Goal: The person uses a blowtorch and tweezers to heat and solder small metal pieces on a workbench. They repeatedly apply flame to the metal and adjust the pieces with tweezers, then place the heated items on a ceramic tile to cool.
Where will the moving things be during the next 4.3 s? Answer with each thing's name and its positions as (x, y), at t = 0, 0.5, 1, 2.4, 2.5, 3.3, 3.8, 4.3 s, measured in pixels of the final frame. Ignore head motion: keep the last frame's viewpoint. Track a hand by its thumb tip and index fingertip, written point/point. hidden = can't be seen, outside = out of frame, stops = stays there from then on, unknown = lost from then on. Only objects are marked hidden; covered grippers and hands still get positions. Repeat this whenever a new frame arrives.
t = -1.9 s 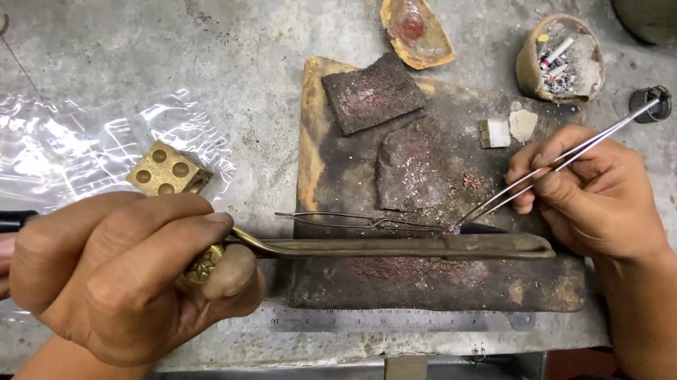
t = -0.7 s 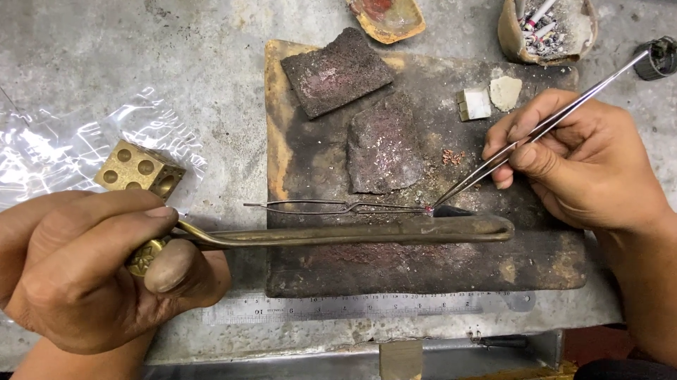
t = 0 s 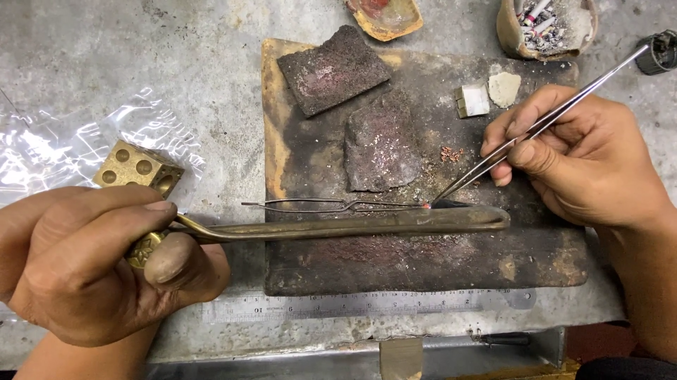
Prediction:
brass blowtorch: (254, 231) (253, 232) (251, 231) (251, 228) (251, 229) outside outside outside
long silver tweezers: (541, 125) (541, 125) (540, 125) (541, 122) (541, 122) (518, 113) (548, 115) (556, 113)
left hand: (196, 234)/(158, 205) (191, 230)/(156, 204) (194, 228)/(158, 202) (195, 224)/(158, 196) (192, 226)/(159, 197) outside (111, 80)/(80, 93) (310, 220)/(300, 198)
right hand: (513, 151)/(517, 137) (510, 151)/(516, 137) (511, 150)/(517, 136) (514, 153)/(516, 135) (513, 152)/(513, 135) (517, 124)/(511, 101) (520, 143)/(517, 124) (507, 147)/(513, 134)

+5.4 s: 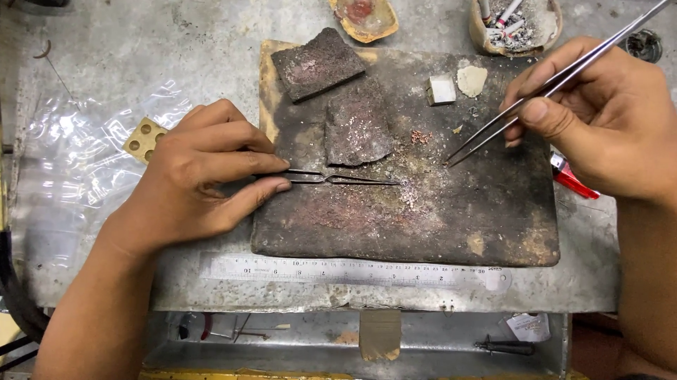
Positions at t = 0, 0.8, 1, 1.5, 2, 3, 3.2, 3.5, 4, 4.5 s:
long silver tweezers: (557, 82) (550, 95) (560, 99) (537, 112) (532, 118) (515, 135) stops
right hand: (522, 107)/(536, 90) (505, 126)/(519, 105) (518, 132)/(524, 108) (487, 150)/(492, 130) (489, 148)/(498, 128) (480, 153)/(499, 130) (480, 153)/(501, 131) (481, 152)/(503, 129) (479, 155)/(503, 131) (478, 155)/(500, 133)

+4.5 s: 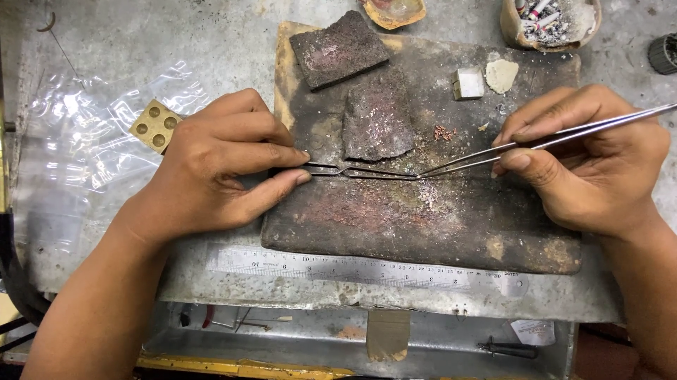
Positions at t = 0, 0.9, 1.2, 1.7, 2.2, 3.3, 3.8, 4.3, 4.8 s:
brass blowtorch: (3, 148) outside outside outside hidden (229, 119) (238, 121) (234, 111) (231, 105)
long silver tweezers: (550, 138) outside outside (626, 181) outside (527, 262) (606, 205) outside (586, 125)
red lighter: hidden (610, 190) (610, 190) (604, 188) outside (498, 206) (546, 194) (635, 173) (635, 173)
left hand: (313, 172)/(308, 164) outside (18, 142)/outside outside unknown
right hand: (506, 156)/(531, 134) outside/(662, 66) outside (610, 198)/(613, 152) outside (509, 192)/(506, 167) (542, 187)/(547, 146) outside (552, 146)/(570, 125)

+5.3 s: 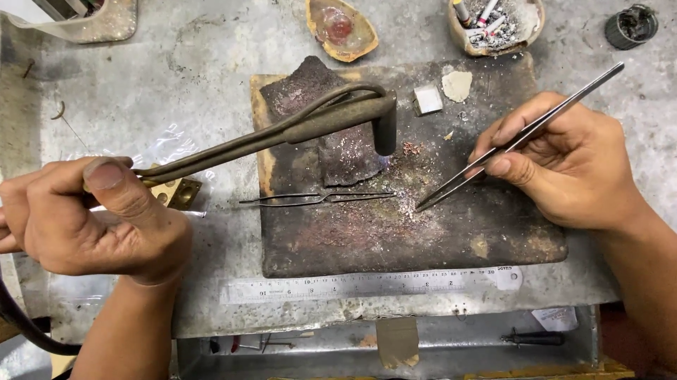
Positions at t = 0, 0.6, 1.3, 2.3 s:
brass blowtorch: (212, 156) (211, 160) (225, 177) (226, 182)
long silver tweezers: (521, 137) (524, 138) (499, 78) (495, 77)
left hand: (100, 167)/(123, 177) (103, 170)/(119, 181) (120, 185)/(135, 181) (127, 190)/(131, 176)
right hand: (488, 166)/(502, 140) (492, 163)/(510, 143) (458, 109)/(478, 86) (462, 104)/(481, 82)

